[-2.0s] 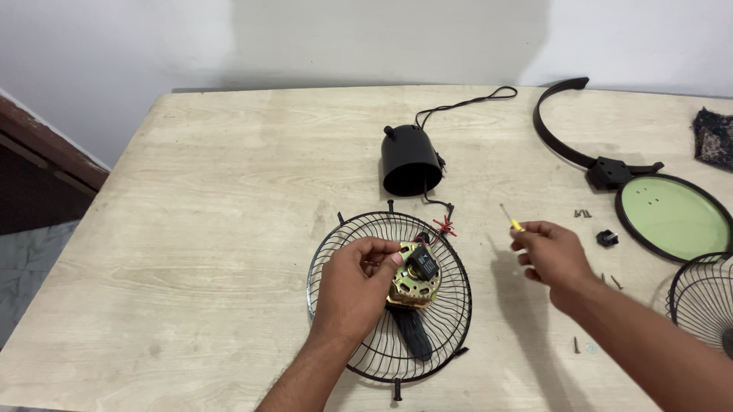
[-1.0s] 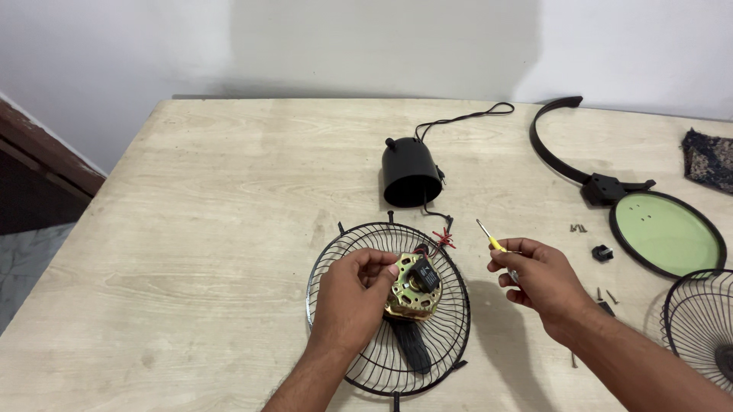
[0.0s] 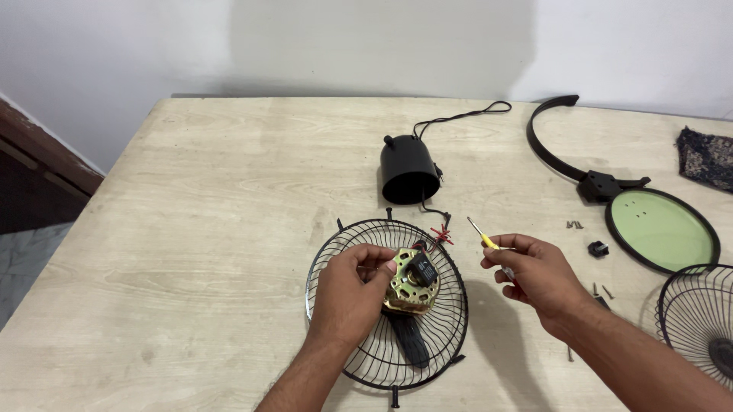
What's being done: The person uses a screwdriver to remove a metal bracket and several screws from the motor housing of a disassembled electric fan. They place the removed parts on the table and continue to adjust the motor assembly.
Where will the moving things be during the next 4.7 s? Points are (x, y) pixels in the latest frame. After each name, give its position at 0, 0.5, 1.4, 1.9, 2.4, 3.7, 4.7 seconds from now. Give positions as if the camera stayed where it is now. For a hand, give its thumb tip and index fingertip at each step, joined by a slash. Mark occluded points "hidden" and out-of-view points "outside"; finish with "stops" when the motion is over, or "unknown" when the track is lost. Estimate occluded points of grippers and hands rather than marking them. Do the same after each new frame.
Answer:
yellow-tipped screwdriver: (490, 244) (484, 249) (457, 263) (452, 237) (497, 312) (455, 304) (449, 302)
black box capacitor: (423, 270) (423, 270) (423, 270) (445, 215) (451, 251) hidden hidden
left hand: (392, 263)/(395, 259) (391, 265)/(394, 260) (424, 314)/(397, 246) (421, 309)/(402, 254) (391, 285)/(385, 267) (400, 284)/(379, 274) (377, 282)/(413, 303)
right hand: (492, 253)/(486, 251) (487, 261)/(480, 259) (463, 261)/(458, 268) (444, 241)/(449, 255) (486, 291)/(478, 311) (462, 304)/(473, 314) (459, 308)/(465, 299)

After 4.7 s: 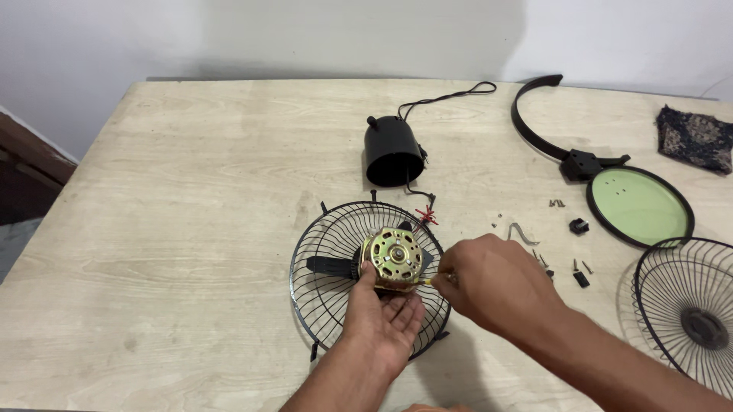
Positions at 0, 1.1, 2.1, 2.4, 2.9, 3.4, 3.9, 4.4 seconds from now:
left hand: (362, 264)/(399, 284) (368, 263)/(403, 287) (368, 262)/(404, 287) (367, 264)/(404, 290) (394, 306)/(418, 293) (394, 295)/(412, 290) stops
right hand: (442, 286)/(448, 278) (444, 277)/(466, 287) (439, 271)/(465, 281) (443, 289)/(439, 273) (443, 280)/(453, 273) (447, 285)/(446, 267) (443, 288)/(448, 267) (437, 289)/(447, 275)

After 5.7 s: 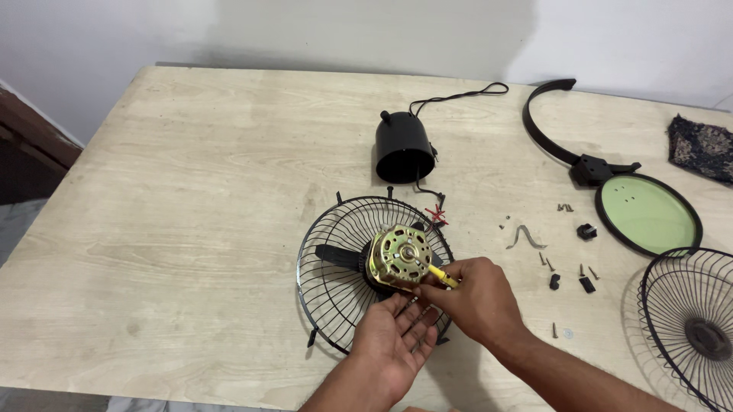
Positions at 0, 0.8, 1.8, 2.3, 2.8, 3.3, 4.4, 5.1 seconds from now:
yellow-tipped screwdriver: (442, 276) (475, 276) (509, 271) (481, 273) (458, 267) (500, 287) (509, 284) (504, 277)
brass fan motor with blades and wire grille: (399, 260) (398, 262) (397, 261) (389, 256) (355, 241) (353, 241) (394, 257) (395, 257)
small brass screw: (417, 294) (448, 281) (483, 276) stops
left hand: (396, 295)/(415, 293) (395, 294)/(419, 292) (376, 295)/(394, 294) (411, 266)/(359, 235) (355, 245)/(330, 226) (354, 246)/(327, 231) (394, 268)/(368, 249) (386, 261)/(372, 246)
right hand: (423, 291)/(430, 287) (453, 281)/(454, 281) (491, 280)/(488, 292) (463, 281)/(454, 291) (438, 279)/(439, 272) (475, 295)/(483, 296) (484, 295)/(490, 299) (479, 290)/(487, 291)

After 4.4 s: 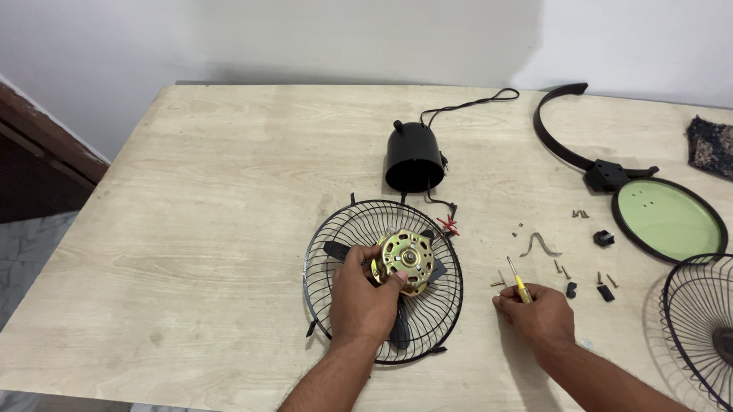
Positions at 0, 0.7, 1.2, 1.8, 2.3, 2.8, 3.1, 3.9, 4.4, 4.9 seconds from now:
yellow-tipped screwdriver: (522, 290) (517, 283) (517, 283) (519, 281) (521, 280) (454, 248) (424, 266) (402, 269) (395, 279) (413, 271)
left hand: (403, 276)/(377, 257) (395, 268)/(381, 254) (396, 268)/(380, 253) (385, 261)/(381, 257) (386, 267)/(382, 257) (378, 276)/(379, 270) (378, 269)/(377, 264) (382, 272)/(385, 271) (384, 273)/(387, 272) (389, 277)/(390, 276)
right hand: (497, 301)/(504, 305) (492, 296)/(500, 296) (492, 297)/(499, 297) (493, 293)/(498, 292) (497, 290)/(498, 290) (471, 259)/(468, 248) (426, 281)/(427, 258) (404, 264)/(431, 278) (400, 293)/(398, 276) (410, 279)/(416, 266)

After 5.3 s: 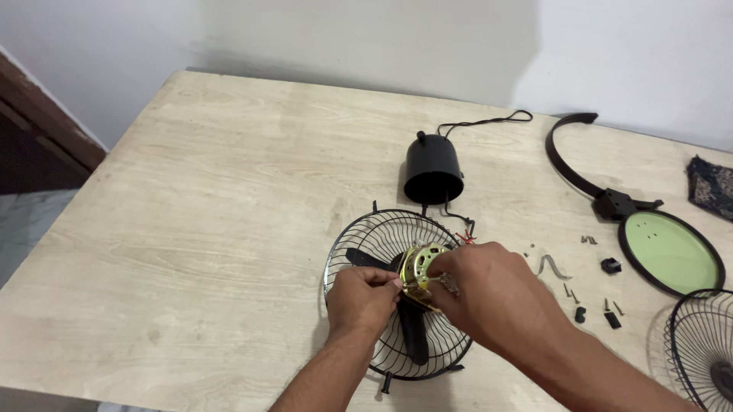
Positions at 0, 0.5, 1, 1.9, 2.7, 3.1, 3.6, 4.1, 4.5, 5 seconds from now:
left hand: (398, 282)/(400, 283) (395, 282)/(397, 282) (394, 284)/(397, 284) (399, 289)/(398, 284) (403, 296)/(404, 288) (400, 295)/(402, 289) (398, 293)/(404, 289) stops
right hand: (427, 292)/(430, 279) (426, 289)/(432, 275) (426, 290)/(429, 272) (433, 276)/(437, 275) (435, 279)/(443, 272) (431, 283)/(442, 277) (438, 277)/(470, 290) (424, 273)/(457, 291) (430, 286)/(437, 273) (434, 280)/(447, 282)

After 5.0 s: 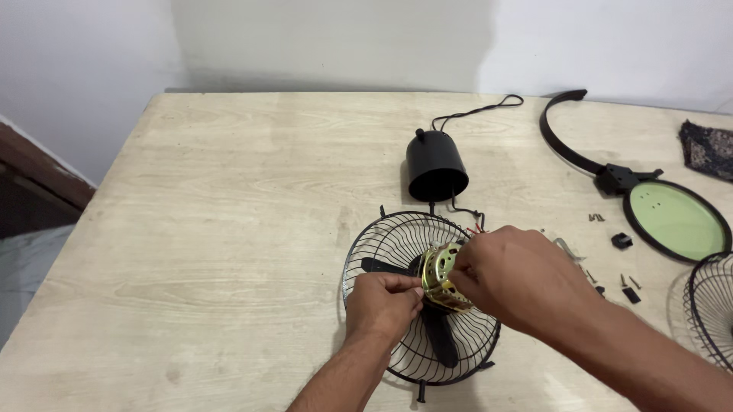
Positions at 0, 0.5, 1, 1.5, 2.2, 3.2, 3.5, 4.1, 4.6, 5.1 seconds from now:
right hand: (461, 281)/(473, 281) (462, 289)/(463, 280) (455, 286)/(455, 272) (460, 287)/(459, 273) (466, 277)/(492, 285) (461, 295)/(458, 273) (468, 296)/(468, 286) (469, 291)/(459, 272) (474, 294)/(473, 280) (473, 299)/(482, 286)

